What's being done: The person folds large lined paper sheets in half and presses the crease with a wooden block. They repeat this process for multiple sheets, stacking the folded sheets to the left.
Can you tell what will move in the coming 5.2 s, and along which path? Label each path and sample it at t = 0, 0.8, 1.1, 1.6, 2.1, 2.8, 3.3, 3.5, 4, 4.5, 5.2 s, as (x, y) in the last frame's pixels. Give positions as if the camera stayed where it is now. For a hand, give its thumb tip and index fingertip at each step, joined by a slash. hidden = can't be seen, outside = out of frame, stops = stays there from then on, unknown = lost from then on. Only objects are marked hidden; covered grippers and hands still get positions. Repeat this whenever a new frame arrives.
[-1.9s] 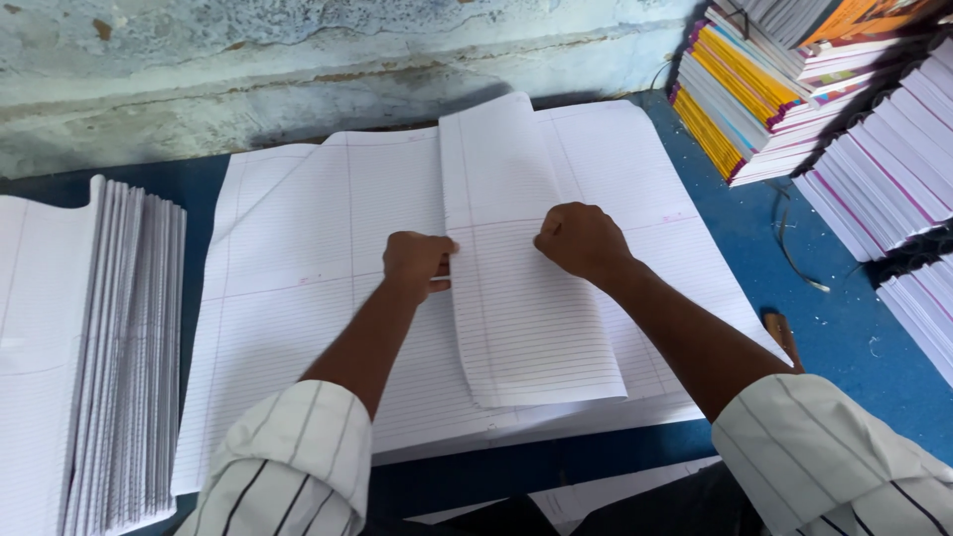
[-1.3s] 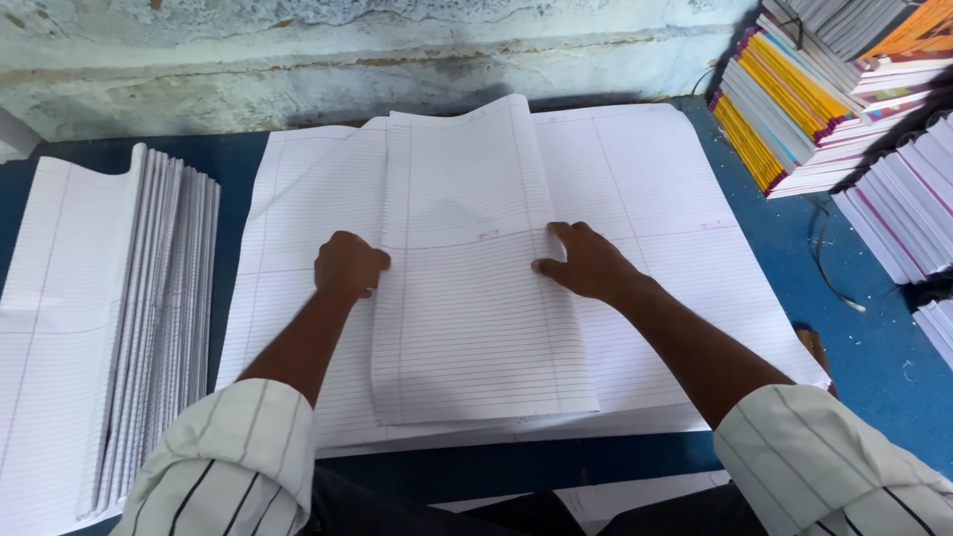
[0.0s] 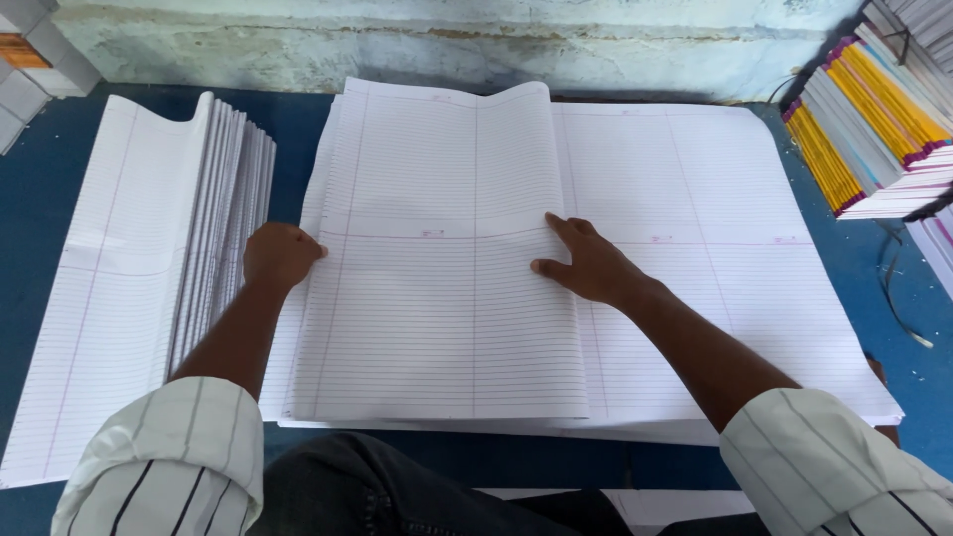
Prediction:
large lined paper sheet bundle: (444, 253) (431, 252) (432, 251) (433, 251) (431, 251) (431, 249) (434, 252) (430, 251) (434, 251) (429, 250) (422, 250)
left hand: (325, 250)/(312, 254) (310, 250)/(300, 256) (308, 252)/(293, 253) (307, 253)/(300, 256) (305, 254)/(300, 254) (303, 254)/(299, 252) (306, 254)/(294, 236) (374, 244)/(366, 216) (474, 289)/(453, 230) (468, 292)/(453, 233) (458, 298)/(456, 228)
right hand: (536, 265)/(556, 218) (519, 265)/(542, 216) (525, 250)/(542, 215) (538, 228)/(554, 202) (533, 234)/(551, 202) (524, 246)/(535, 207) (524, 249)/(530, 218) (523, 248)/(528, 218) (524, 250)/(528, 220) (540, 233)/(551, 199) (761, 260)/(758, 256)

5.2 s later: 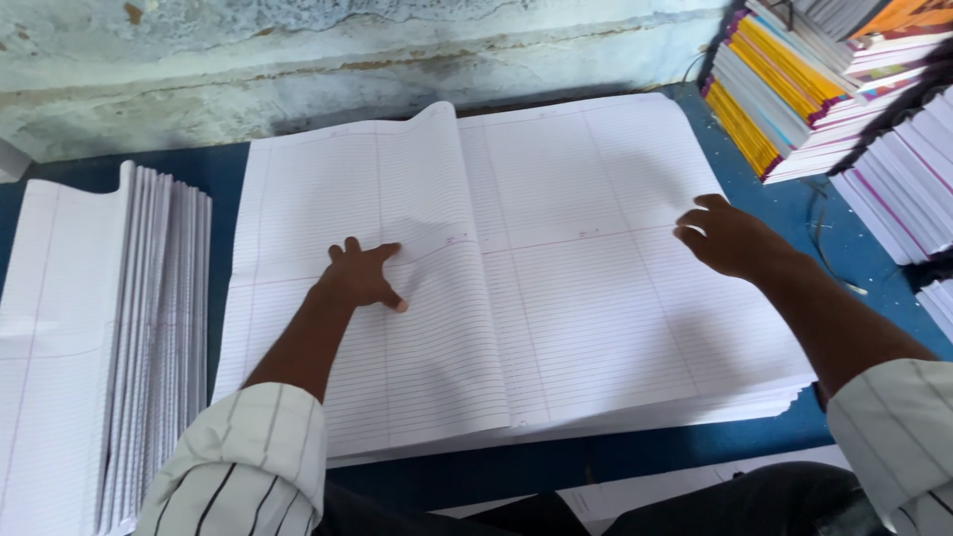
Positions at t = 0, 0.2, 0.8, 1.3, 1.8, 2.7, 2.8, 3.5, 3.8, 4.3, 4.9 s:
brown wooden block: (820, 395) (820, 395) (820, 395) (825, 367) (844, 323) (551, 217) (530, 220) (467, 274) (473, 273) (470, 248) (466, 215)
right hand: (682, 231)/(682, 227) (740, 247)/(737, 246) (815, 322)/(819, 308) (803, 362)/(822, 347) (817, 320)/(835, 313) (557, 218)/(544, 196) (539, 224)/(525, 201) (481, 280)/(464, 258) (489, 280)/(477, 256) (488, 255)/(480, 229) (484, 225)/(481, 201)

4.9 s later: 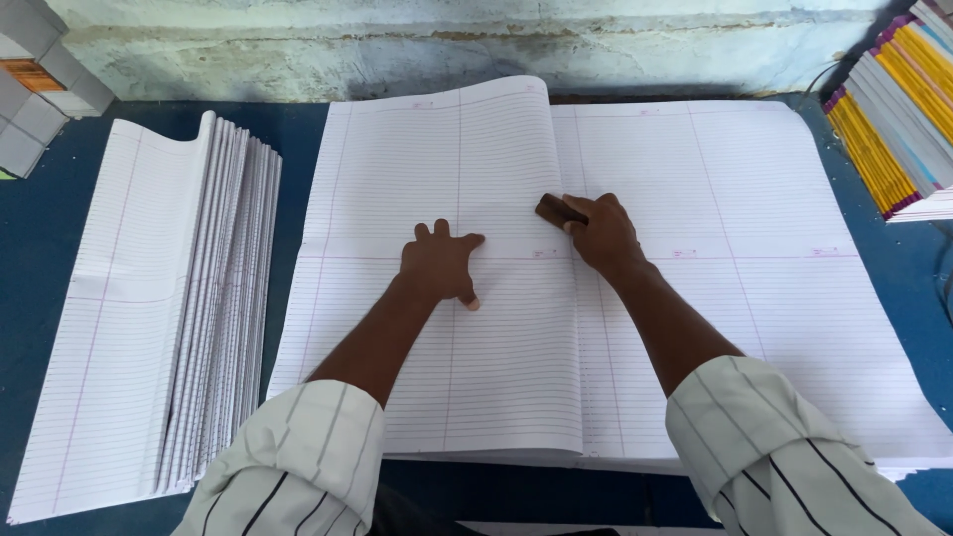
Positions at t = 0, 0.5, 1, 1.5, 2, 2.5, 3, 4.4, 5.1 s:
brown wooden block: (572, 222) (569, 188) (567, 159) (562, 135) (559, 116) (559, 111) (557, 144) (559, 246) (565, 282)
right hand: (568, 226)/(567, 199) (565, 194)/(568, 170) (564, 165)/(567, 141) (558, 140)/(563, 119) (557, 123)/(565, 100) (557, 116)/(568, 95) (552, 148)/(558, 127) (557, 251)/(556, 222) (567, 291)/(559, 260)

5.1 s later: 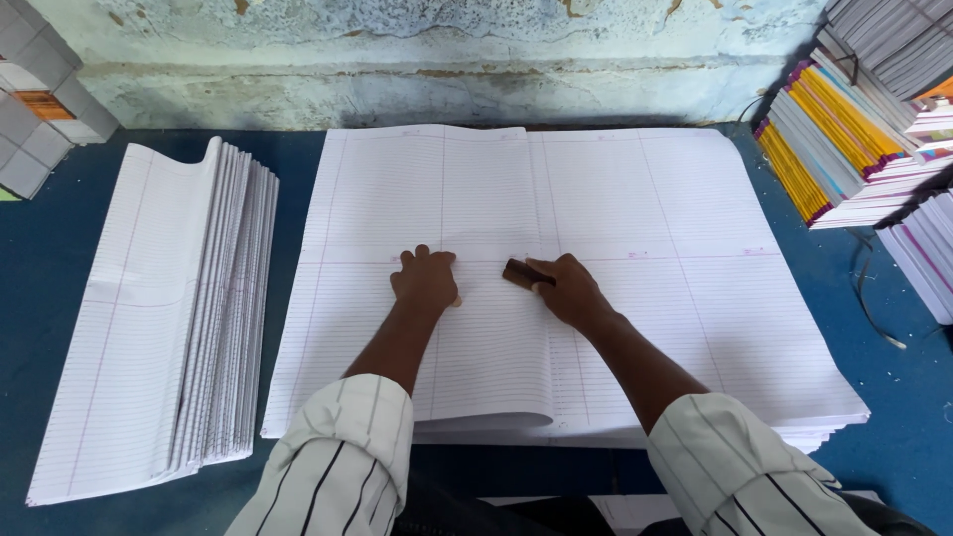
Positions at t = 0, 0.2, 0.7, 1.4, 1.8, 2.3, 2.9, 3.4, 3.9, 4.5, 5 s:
brown wooden block: (536, 280) (538, 293) (545, 334) (562, 395) (569, 416) (572, 416) (622, 319) (681, 295) (678, 294) (665, 289) (665, 289)
right hand: (538, 287)/(531, 261) (538, 297)/(528, 272) (539, 333)/(525, 307) (562, 390)/(535, 367) (566, 409)/(538, 390) (570, 413)/(541, 396) (619, 315)/(616, 284) (681, 296)/(698, 276) (677, 292)/(690, 269) (562, 266)/(576, 249) (534, 258)/(547, 263)

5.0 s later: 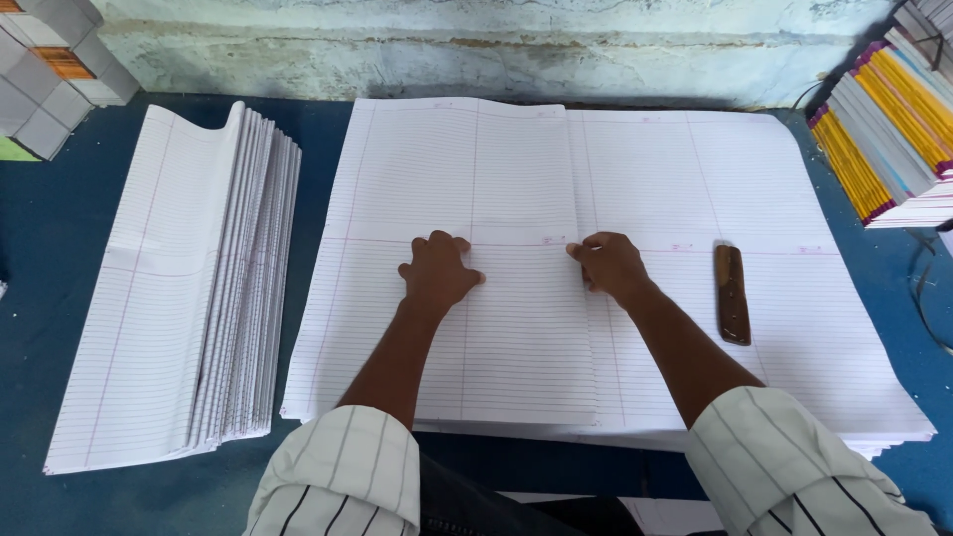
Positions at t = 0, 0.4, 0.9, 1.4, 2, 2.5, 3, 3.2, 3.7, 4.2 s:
large lined paper sheet bundle: (448, 249) (450, 248) (465, 247) (507, 249) (564, 252) (573, 254) (538, 254) (533, 254) (528, 253) (521, 252)
left hand: (483, 283)/(463, 251) (466, 251)/(448, 233) (382, 251)/(358, 244) (382, 260)/(375, 264) (430, 258)/(422, 253) (445, 259)/(443, 250) stops
right hand: (571, 249)/(582, 254) (571, 241)/(574, 249) (584, 237)/(582, 245) (625, 238)/(625, 245) (682, 226)/(685, 233) (665, 222)/(688, 214) (599, 219)/(608, 214) (609, 240)/(606, 212) (578, 255)/(603, 220) (537, 261)/(557, 225)

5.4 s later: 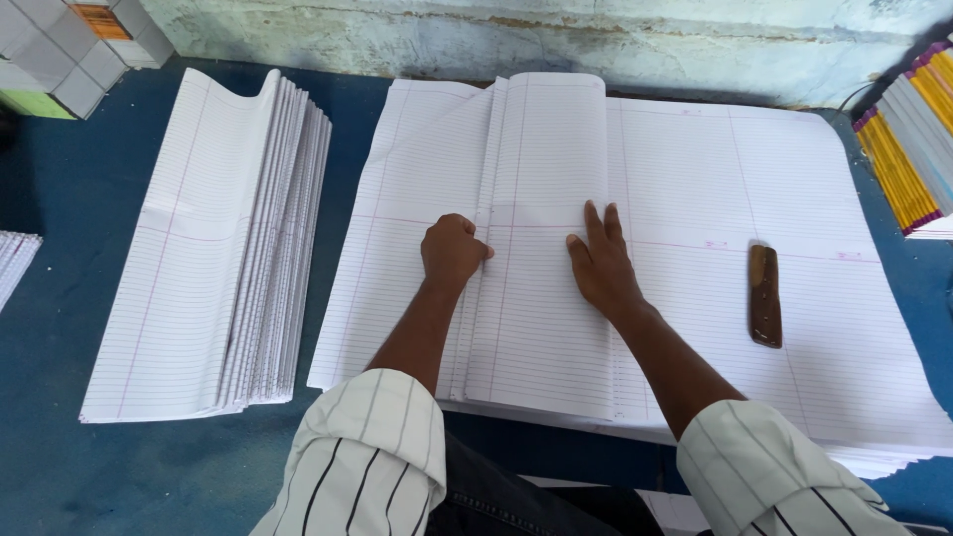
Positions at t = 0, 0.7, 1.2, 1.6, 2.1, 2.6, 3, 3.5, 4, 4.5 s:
left hand: (492, 252)/(469, 234) (476, 247)/(472, 232) (473, 247)/(470, 232) (472, 242)/(471, 232) (470, 242)/(471, 234) (474, 246)/(477, 203) (488, 243)/(489, 228) (521, 279)/(496, 211) (518, 278)/(511, 198) (518, 277)/(510, 211)
right hand: (572, 238)/(592, 205) (556, 240)/(575, 206) (552, 245)/(569, 210) (551, 248)/(567, 213) (543, 253)/(556, 223) (540, 255)/(548, 226) (541, 256)/(548, 225) (540, 256)/(547, 226) (582, 220)/(590, 205) (743, 251)/(771, 250)

